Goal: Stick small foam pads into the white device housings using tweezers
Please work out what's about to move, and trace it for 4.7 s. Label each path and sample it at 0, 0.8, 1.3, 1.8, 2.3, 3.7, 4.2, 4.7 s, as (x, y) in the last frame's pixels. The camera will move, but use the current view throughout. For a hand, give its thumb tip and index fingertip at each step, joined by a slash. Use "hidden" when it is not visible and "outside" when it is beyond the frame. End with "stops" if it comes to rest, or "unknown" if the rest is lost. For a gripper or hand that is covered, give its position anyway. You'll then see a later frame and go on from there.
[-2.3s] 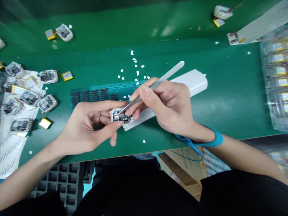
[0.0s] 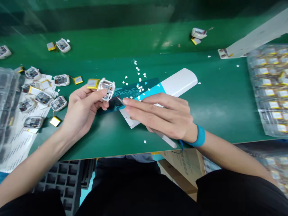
metal tweezers: (148, 124) (140, 131) (149, 127) (147, 131) (147, 134) (136, 117) (138, 114) (140, 121)
white device housing with battery: (106, 89) (107, 94) (110, 93) (91, 46) (84, 42) stops
white device housing with battery: (63, 46) (63, 46) (63, 46) (63, 46) (48, 48) (121, 104) (119, 108) (120, 116)
left hand: (111, 90)/(106, 93) (117, 95)/(105, 101) (124, 93)/(109, 97) (95, 55)/(89, 45) (69, 41)/(50, 41) (127, 104)/(131, 98) (131, 106)/(129, 104) (131, 111)/(134, 111)
right hand: (131, 115)/(125, 114) (131, 119)/(123, 118) (134, 112)/(125, 114) (137, 120)/(130, 118) (134, 125)/(128, 121) (143, 104)/(130, 104) (137, 106)/(132, 107) (143, 104)/(133, 106)

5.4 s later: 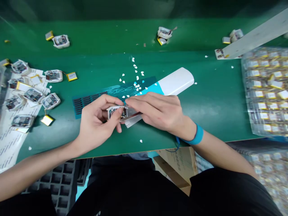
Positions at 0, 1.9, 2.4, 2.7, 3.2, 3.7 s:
metal tweezers: (134, 116) (139, 99) (165, 84) (161, 90) (162, 90) (169, 98)
white device housing with battery: (117, 113) (114, 124) (120, 116) (126, 111) (126, 111) (124, 113)
left hand: (127, 107)/(126, 106) (123, 126)/(125, 123) (127, 117)/(130, 116) (134, 121)/(137, 103) (133, 119)/(140, 102) (126, 111)/(135, 104)
right hand: (144, 101)/(129, 102) (130, 95)/(132, 113) (161, 74)/(151, 89) (151, 86)/(145, 100) (151, 84)/(143, 101) (159, 90)/(143, 104)

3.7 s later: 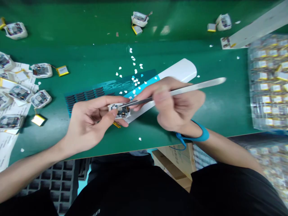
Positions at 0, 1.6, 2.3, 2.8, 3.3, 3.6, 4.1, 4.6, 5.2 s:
metal tweezers: (171, 94) (152, 90) (135, 107) (133, 114) (133, 116) (138, 117) (142, 111) (133, 113) (147, 100)
white device housing with battery: (120, 111) (26, 37) (87, 75) (94, 84) (96, 86) (96, 84) (98, 82) (75, 60) (21, 9)
white device housing with battery: (140, 19) (140, 19) (140, 19) (140, 19) (140, 19) (140, 19) (140, 19) (140, 19) (95, 51)
left hand: (123, 109)/(133, 100) (45, 32)/(29, 29) (96, 79)/(82, 85) (103, 86)/(89, 92) (106, 89)/(92, 93) (109, 85)/(96, 83) (117, 88)/(101, 82) (81, 21)/(72, 22) (119, 49)/(97, 44)
right hand: (159, 84)/(141, 101) (142, 90)/(132, 76) (128, 104)/(114, 102) (123, 110)/(114, 110) (123, 112)/(114, 107) (126, 113)/(117, 105) (130, 107)/(122, 100) (124, 111)/(119, 102) (146, 94)/(133, 94)

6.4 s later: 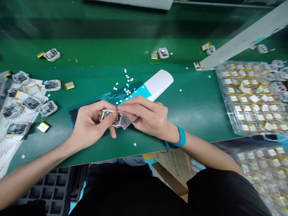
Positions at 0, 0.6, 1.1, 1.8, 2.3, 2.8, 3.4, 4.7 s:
metal tweezers: (136, 121) (134, 125) (130, 123) (131, 132) (155, 99) (136, 104) (142, 94) (146, 94)
white device housing with battery: (112, 118) (111, 117) (111, 116) (112, 119) (116, 123) (121, 128) (121, 127) (119, 112)
left hand: (128, 113)/(123, 116) (127, 112)/(121, 117) (121, 111)/(117, 109) (120, 117)/(115, 117) (124, 124)/(126, 123) (122, 129)/(125, 129) (124, 128)/(127, 128) (127, 122)/(130, 104)
right hand: (131, 108)/(122, 110) (130, 109)/(122, 108) (134, 108)/(120, 107) (127, 118)/(118, 112) (148, 84)/(131, 108) (128, 95)/(128, 114) (135, 85)/(128, 103) (136, 95)/(137, 103)

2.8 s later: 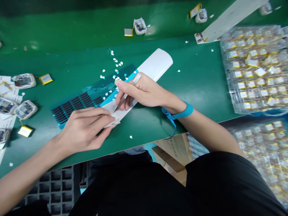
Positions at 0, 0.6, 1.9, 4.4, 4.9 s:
metal tweezers: (127, 93) (132, 81) (134, 80) (113, 91) (121, 111)
white device housing with battery: (112, 123) (113, 121) (103, 106) (57, 75) (68, 85)
left hand: (116, 123)/(118, 123) (117, 122)/(121, 121) (117, 116)/(118, 95) (61, 73)/(62, 74) (85, 84)/(81, 89)
right hand: (115, 83)/(120, 106) (120, 69)/(118, 93) (121, 82)/(125, 92) (117, 94)/(107, 91) (117, 110)/(108, 108)

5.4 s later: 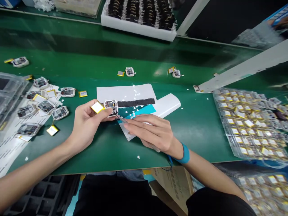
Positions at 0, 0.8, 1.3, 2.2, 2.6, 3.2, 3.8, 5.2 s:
metal tweezers: (137, 133) (137, 126) (131, 129) (139, 127) (140, 126) (138, 135) (146, 120) (144, 139)
white device housing with battery: (111, 108) (111, 103) (78, 68) (81, 69) stops
white device housing with battery: (130, 71) (130, 71) (130, 71) (122, 113) (124, 122) (120, 122) (119, 126) (121, 130)
left hand: (120, 108)/(109, 114) (121, 109)/(110, 106) (90, 61)/(85, 58) (134, 110)/(127, 104) (131, 123)/(135, 116) (130, 120)/(133, 118) (131, 122)/(132, 122) (131, 126)/(133, 127)
right hand: (133, 130)/(127, 127) (135, 126)/(127, 122) (130, 130)/(126, 125) (136, 122)/(134, 111) (132, 122)/(136, 119) (137, 122)/(130, 122) (135, 122)/(134, 122) (138, 125)/(132, 123)

